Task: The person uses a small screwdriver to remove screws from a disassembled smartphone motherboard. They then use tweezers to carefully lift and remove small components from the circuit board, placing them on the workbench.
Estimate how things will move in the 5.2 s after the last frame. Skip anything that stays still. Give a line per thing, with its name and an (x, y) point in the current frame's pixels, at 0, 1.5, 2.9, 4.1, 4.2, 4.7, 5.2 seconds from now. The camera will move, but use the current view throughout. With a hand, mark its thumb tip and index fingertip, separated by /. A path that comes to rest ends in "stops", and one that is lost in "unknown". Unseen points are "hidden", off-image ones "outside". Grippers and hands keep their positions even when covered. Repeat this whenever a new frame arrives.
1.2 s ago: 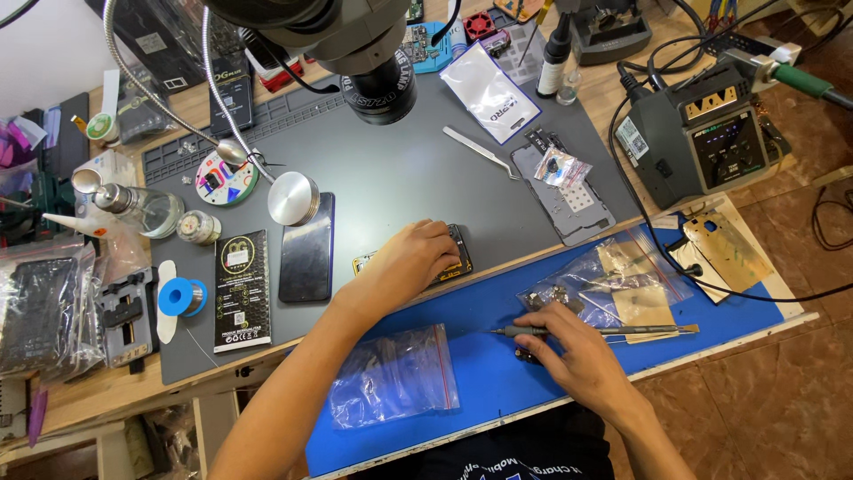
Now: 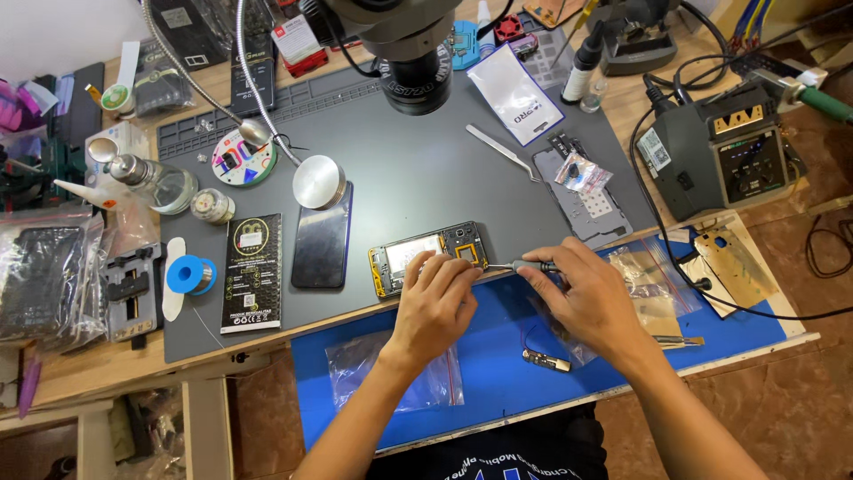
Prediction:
small gray precision screwdriver: (534, 268) hidden (506, 236) (561, 350) (564, 354) (576, 371) (573, 348)
left hand: (464, 284)/(481, 271) (455, 288)/(465, 277) (456, 280)/(464, 271) (482, 261)/(478, 260) (483, 261)/(479, 261) (551, 231)/(550, 236) (525, 206)/(529, 207)
right hand: (521, 270)/(527, 257) (480, 255)/(510, 261) (497, 246)/(502, 233) (563, 351)/(552, 346) (567, 359)/(557, 352) (579, 377)/(567, 369) (575, 354)/(565, 341)

